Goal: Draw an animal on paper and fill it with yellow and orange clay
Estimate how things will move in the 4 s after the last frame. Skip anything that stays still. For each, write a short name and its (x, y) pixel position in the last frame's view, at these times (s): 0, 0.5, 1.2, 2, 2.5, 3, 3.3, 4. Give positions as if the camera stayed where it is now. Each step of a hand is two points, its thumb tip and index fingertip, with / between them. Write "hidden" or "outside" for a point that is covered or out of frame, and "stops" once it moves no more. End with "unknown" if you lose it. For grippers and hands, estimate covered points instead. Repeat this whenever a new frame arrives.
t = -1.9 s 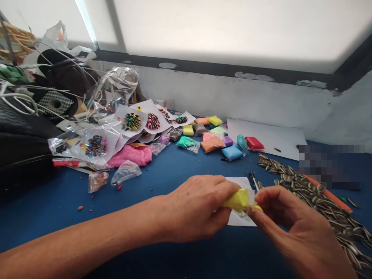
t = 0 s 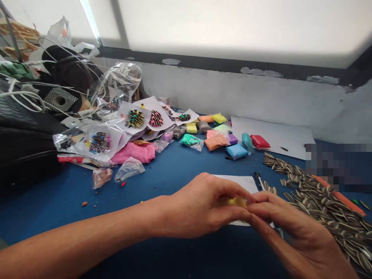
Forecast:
bag of yellow clay: (237, 202) (218, 178) (190, 152) stops
left hand: (253, 216)/(257, 210) (224, 169)/(225, 177) (217, 182)/(219, 183) (208, 181)/(221, 185) (209, 182)/(223, 186) stops
right hand: (247, 216)/(236, 209) (250, 210)/(243, 198) (246, 210)/(237, 201) unknown

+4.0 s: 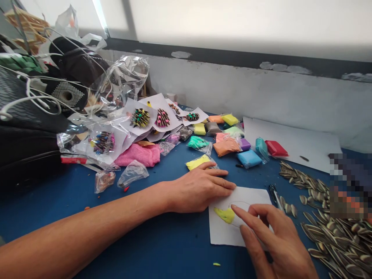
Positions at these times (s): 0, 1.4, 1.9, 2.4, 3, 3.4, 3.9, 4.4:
paper with animal drawing: (244, 217) (244, 217) (244, 217) (244, 217) (244, 217) (244, 217) (253, 230) (250, 236)
black pen: (278, 203) (278, 203) (278, 203) (278, 203) (288, 214) (286, 216) (299, 208) (299, 213)
left hand: (217, 195)/(232, 202) (220, 194)/(232, 198) (223, 191)/(223, 190) (225, 192)/(225, 187) (234, 190)/(237, 186) (237, 196)/(247, 198) (246, 266)/(269, 210) (224, 176)/(228, 156)

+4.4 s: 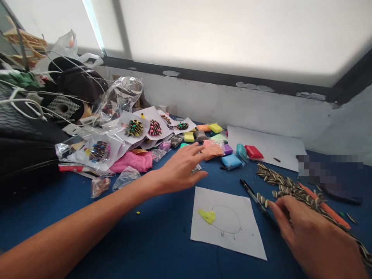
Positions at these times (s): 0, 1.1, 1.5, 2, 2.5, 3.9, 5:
bag of yellow clay: hidden (200, 163) hidden hidden hidden (192, 165) (192, 165)
bag of orange clay: (213, 150) (213, 150) (213, 150) (216, 151) (232, 154) (244, 209) (243, 208)
left hand: (207, 176)/(211, 159) (199, 164)/(203, 167) (212, 160)/(212, 153) (208, 153)/(215, 147) (232, 162)/(237, 159) (256, 221)/(261, 215) (244, 194)/(245, 201)
right hand: (271, 205)/(280, 217) (267, 209)/(261, 203) (261, 212)/(253, 204) (258, 215)/(251, 203) (264, 205)/(271, 216) (257, 210)/(247, 217) unknown

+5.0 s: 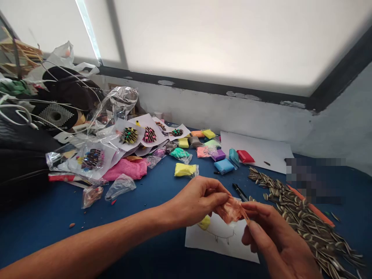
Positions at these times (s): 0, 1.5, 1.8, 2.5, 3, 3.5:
bag of orange clay: (231, 210) (234, 212) (228, 218) (228, 219) (230, 216) (224, 216)
left hand: (234, 197)/(235, 204) (236, 207)/(234, 215) (236, 219)/(229, 213) (236, 207)/(232, 208) (228, 213)/(231, 213) (223, 211)/(228, 206)

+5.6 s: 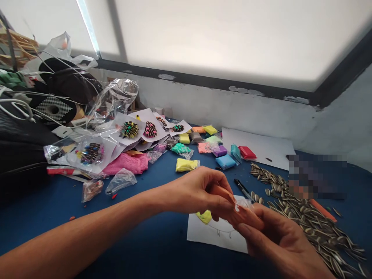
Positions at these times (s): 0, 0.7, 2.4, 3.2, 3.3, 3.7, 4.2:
bag of orange clay: (230, 206) (226, 208) (213, 183) (210, 209) (201, 190) (187, 179) (173, 167)
lump of orange clay: (249, 220) (249, 225) (272, 215) (270, 207) (275, 208) (257, 210) (242, 204)
left hand: (235, 209)/(231, 201) (236, 224)/(235, 209) (230, 191)/(222, 186) (225, 193)/(222, 196) (211, 177)/(210, 181) (192, 166)/(197, 160) (214, 166)/(216, 165)
right hand: (235, 218)/(242, 235) (232, 228)/(247, 249) (252, 211)/(264, 227) (248, 211)/(247, 202) (251, 210)/(250, 204) (254, 207)/(249, 219) (245, 216)/(237, 199)

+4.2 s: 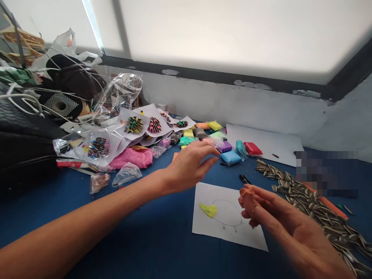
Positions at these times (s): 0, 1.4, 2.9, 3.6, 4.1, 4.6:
left hand: (219, 159)/(221, 159) (244, 176)/(250, 180) (195, 181)/(204, 178) (195, 182)/(204, 179) (194, 181)/(206, 177) (219, 169)/(216, 172)
right hand: (252, 210)/(243, 194) (252, 223)/(257, 229) (262, 209)/(252, 204) (259, 215)/(254, 217) (256, 222)/(265, 240) unknown

